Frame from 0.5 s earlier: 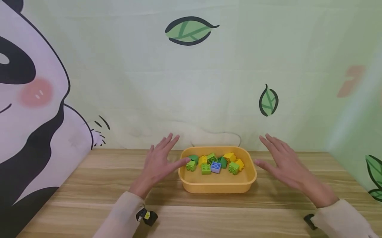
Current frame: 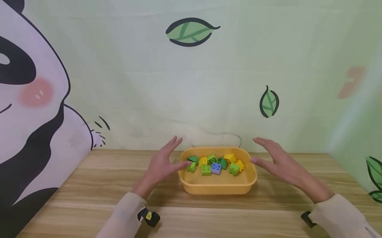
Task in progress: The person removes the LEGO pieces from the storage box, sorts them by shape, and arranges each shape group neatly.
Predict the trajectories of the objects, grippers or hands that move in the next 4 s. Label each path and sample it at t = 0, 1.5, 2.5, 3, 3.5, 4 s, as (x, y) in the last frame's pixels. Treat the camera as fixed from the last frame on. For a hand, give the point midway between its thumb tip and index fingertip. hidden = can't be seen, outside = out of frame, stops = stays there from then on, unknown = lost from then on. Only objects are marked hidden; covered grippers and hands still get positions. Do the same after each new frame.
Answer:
left hand: (185, 148) (188, 157) stops
right hand: (245, 147) (236, 156) (230, 160) (227, 162) (226, 165) (225, 166)

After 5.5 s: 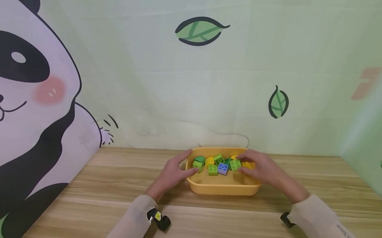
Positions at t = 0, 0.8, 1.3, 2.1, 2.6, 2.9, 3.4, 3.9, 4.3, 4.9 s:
light green square LEGO brick: (235, 165) (236, 161) (232, 163) (227, 167) (226, 168) (226, 168) (229, 167) (228, 166) (226, 168) (220, 173)
right hand: (232, 161) (233, 158) (228, 160) (223, 164) (223, 164) (222, 165) (224, 163) (225, 162) (223, 164) (217, 169)

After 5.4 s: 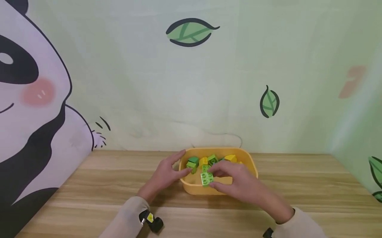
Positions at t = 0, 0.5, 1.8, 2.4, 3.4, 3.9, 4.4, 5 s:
light green square LEGO brick: (207, 178) (198, 188) (189, 203) (189, 206) (191, 211) stops
right hand: (205, 175) (197, 182) (188, 196) (187, 199) (188, 203) (187, 196) (194, 174) (198, 164)

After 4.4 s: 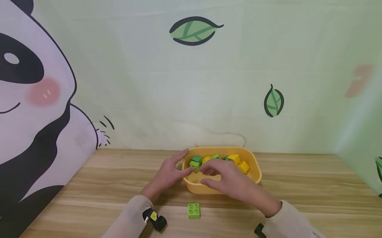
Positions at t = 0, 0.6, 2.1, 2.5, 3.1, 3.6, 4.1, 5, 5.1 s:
light green square LEGO brick: (210, 169) (210, 169) (209, 170) (210, 170) (209, 171) (209, 172) (209, 168) (210, 177) (210, 179)
right hand: (197, 173) (201, 163) (206, 164) (206, 165) (205, 168) (205, 167) (205, 163) (206, 174) (206, 176)

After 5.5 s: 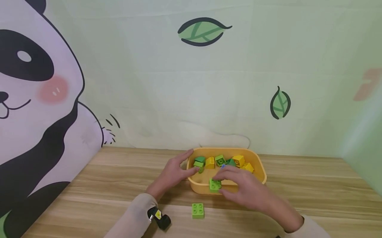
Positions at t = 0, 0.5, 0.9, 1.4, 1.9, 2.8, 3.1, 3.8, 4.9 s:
light green square LEGO brick: (215, 186) (215, 193) (214, 198) (213, 205) (214, 208) (216, 211) stops
right hand: (212, 181) (211, 189) (209, 193) (208, 199) (209, 202) (211, 205) (211, 205) (210, 205) (214, 180)

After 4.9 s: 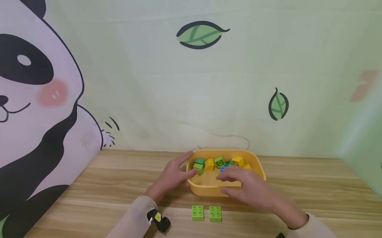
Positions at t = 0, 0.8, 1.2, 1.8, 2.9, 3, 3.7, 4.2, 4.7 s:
blue square LEGO brick: (223, 170) (223, 170) (223, 170) (225, 172) (224, 175) (224, 175) (224, 168) (228, 170) (232, 176)
right hand: (214, 181) (219, 167) (219, 166) (219, 167) (218, 171) (218, 171) (219, 166) (219, 167) (225, 172)

